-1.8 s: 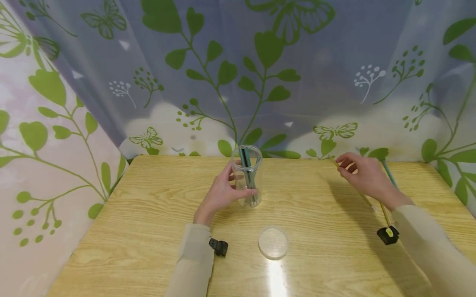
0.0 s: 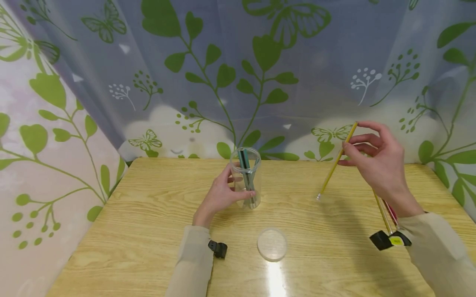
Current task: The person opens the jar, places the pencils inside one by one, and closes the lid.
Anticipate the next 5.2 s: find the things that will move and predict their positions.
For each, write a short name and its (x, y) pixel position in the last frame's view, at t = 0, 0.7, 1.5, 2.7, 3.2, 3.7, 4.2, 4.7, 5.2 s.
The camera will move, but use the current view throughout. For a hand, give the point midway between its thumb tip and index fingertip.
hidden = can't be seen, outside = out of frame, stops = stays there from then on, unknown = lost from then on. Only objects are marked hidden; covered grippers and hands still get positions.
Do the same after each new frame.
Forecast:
yellow pencil: (337, 161) (326, 146) (306, 127) (273, 140) (264, 152) (254, 166) (247, 175) stops
right hand: (342, 137) (336, 121) (323, 105) (288, 122) (276, 131) (265, 147) (256, 160) (254, 165) (266, 162)

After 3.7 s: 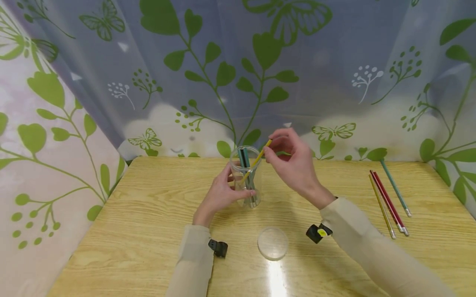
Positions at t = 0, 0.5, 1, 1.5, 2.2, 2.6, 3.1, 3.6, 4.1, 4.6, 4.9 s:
yellow pencil: (254, 165) (248, 174) stops
teal pencil: (395, 187) (395, 187) (395, 187) (395, 187) (395, 187) (395, 187) (395, 187) (395, 187) (398, 189) (408, 190) (413, 188)
right hand: (266, 146) (256, 159) (254, 164) (266, 161) (326, 168) (362, 177) (390, 184) (389, 172) (389, 173) (398, 169) (407, 167)

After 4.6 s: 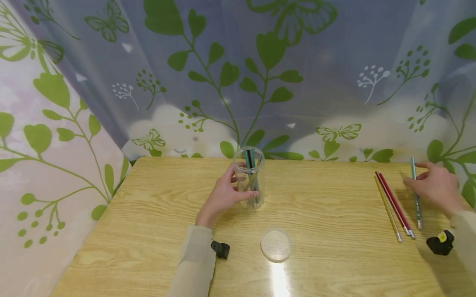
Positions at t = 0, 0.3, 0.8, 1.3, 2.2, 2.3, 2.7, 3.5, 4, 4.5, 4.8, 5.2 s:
teal pencil: (416, 193) (423, 192) (424, 191) (411, 179) (390, 156) (386, 153) (368, 146) (330, 129) (298, 121) (270, 132) (260, 144) (253, 159)
right hand: (404, 170) (414, 169) (423, 163) (416, 154) (404, 136) (402, 134) (387, 127) (354, 110) (318, 99) (280, 109) (268, 122) (258, 136)

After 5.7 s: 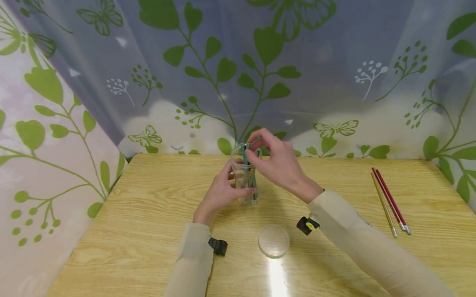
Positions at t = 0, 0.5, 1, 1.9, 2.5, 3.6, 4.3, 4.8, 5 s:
red pencil: (393, 201) (393, 201) (393, 201) (393, 201) (393, 201) (393, 201) (394, 206) (400, 192) (397, 185)
right hand: (248, 148) (246, 154) (245, 156) (255, 147) (309, 153) (381, 180) (381, 184) (393, 167) (395, 160)

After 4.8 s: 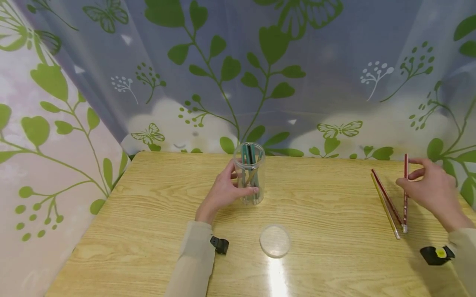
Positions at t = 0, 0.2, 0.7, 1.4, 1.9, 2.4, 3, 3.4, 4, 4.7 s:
red pencil: (405, 193) (402, 187) (387, 168) (361, 143) (339, 133) (307, 127) (272, 140) (257, 160) (252, 173) (253, 171)
right hand: (397, 168) (399, 162) (392, 144) (376, 123) (360, 113) (330, 109) (283, 120) (270, 135) (260, 153) (262, 146)

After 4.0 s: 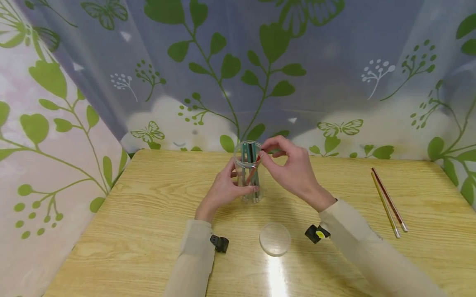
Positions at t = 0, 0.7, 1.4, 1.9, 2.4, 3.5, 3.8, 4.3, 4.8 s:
red pencil: (252, 172) (253, 169) (250, 164) (240, 164) (243, 169) (243, 172) stops
right hand: (260, 152) (262, 144) (257, 136) (238, 136) (240, 140) (239, 150) (243, 147) (251, 144) (290, 150)

